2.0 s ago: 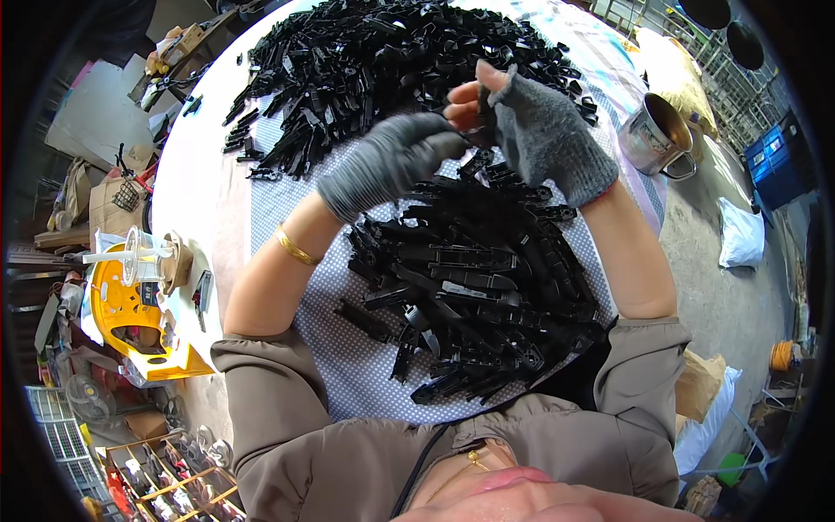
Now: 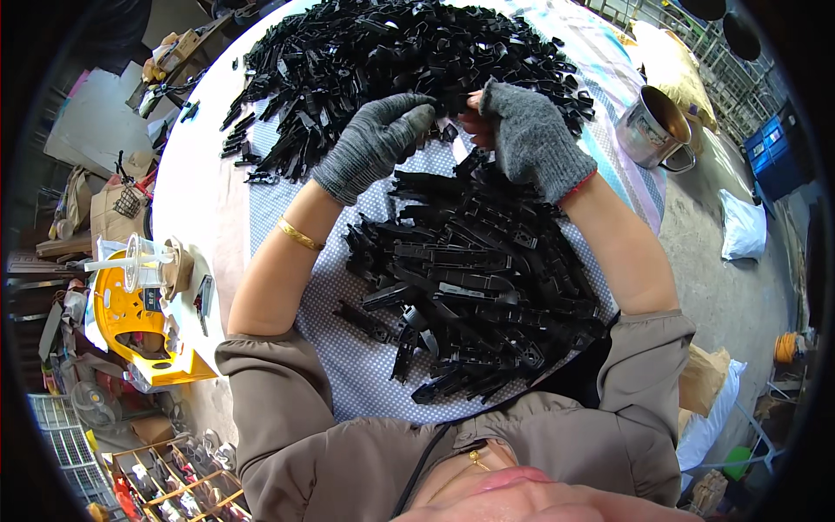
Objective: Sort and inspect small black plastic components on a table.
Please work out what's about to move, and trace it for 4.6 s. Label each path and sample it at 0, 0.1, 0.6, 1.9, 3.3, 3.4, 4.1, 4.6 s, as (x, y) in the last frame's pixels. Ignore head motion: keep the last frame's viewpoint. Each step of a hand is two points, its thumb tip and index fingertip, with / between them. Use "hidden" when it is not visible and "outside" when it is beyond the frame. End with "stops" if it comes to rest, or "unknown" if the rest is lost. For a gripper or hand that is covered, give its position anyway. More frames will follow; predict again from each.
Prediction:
black plastic component: hidden hidden hidden hidden (426, 109) (428, 109) (440, 112) (447, 121)
left hand: (433, 115)/(437, 112) (434, 119)/(437, 120) (431, 115)/(438, 121) (359, 130)/(353, 128) (399, 97)/(399, 57) (400, 97)/(399, 56) (428, 117)/(429, 116) (426, 123)/(427, 120)
right hand: (471, 100)/(463, 104) (474, 95)/(466, 101) (471, 94)/(455, 102) (465, 127)/(468, 115) (453, 124)/(445, 126) (452, 126)/(444, 127) (467, 98)/(466, 118) (464, 113)/(448, 116)

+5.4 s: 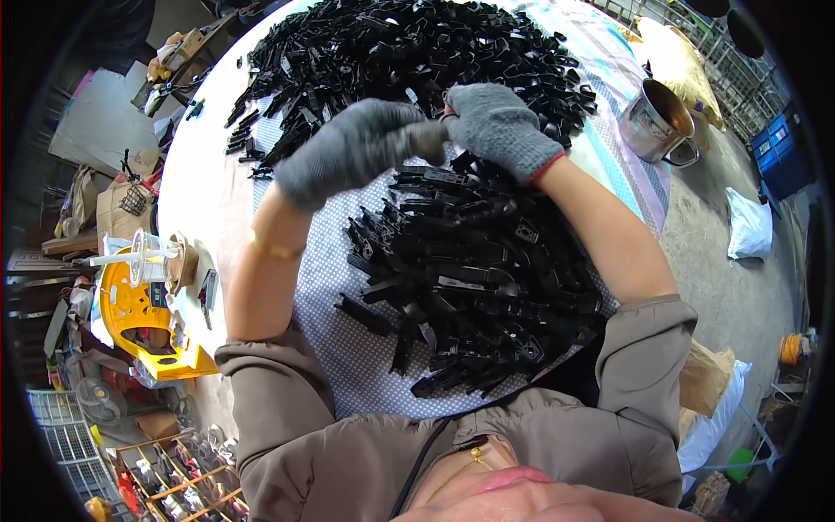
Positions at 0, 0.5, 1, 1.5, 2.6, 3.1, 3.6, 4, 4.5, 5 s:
black plastic component: hidden hidden hidden hidden hidden hidden hidden hidden (426, 102) (443, 107)
left hand: (441, 157)/(443, 153) (436, 132)/(418, 116) (425, 109)/(425, 95) (426, 112)/(427, 110) (424, 111)/(432, 106) (482, 160)/(487, 146) (425, 107)/(425, 104) (413, 107)/(409, 91) (394, 94)/(403, 92) (436, 129)/(444, 119)
right hand: (448, 124)/(460, 112) (463, 103)/(460, 100) (471, 92)/(465, 89) (464, 98)/(458, 98) (465, 93)/(459, 97) (454, 80)/(424, 112) (463, 117)/(466, 108) (476, 130)/(478, 115) (468, 122)/(471, 113) (486, 122)/(471, 113)

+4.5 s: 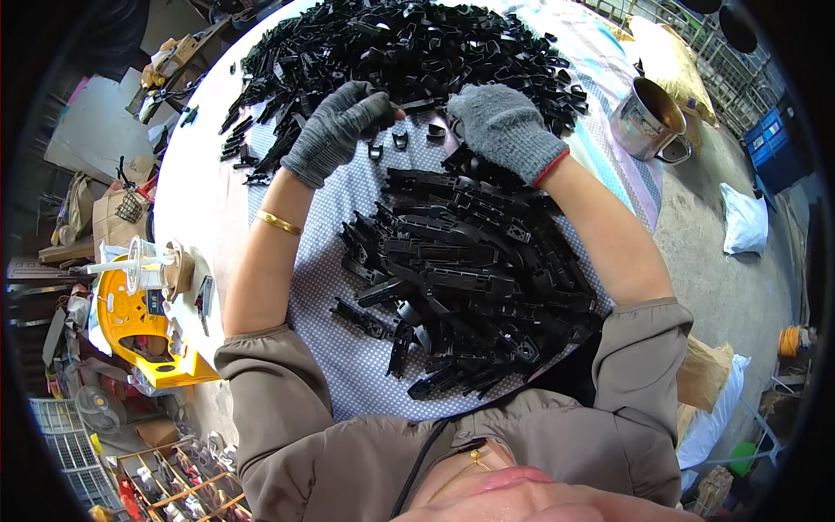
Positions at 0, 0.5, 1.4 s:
black plastic component: (417, 106) (434, 110) (440, 115)
left hand: (385, 99)/(394, 96) (427, 133)/(435, 122) (425, 134)/(438, 119)
right hand: (460, 125)/(463, 115) (478, 124)/(463, 116) (457, 112)/(466, 117)

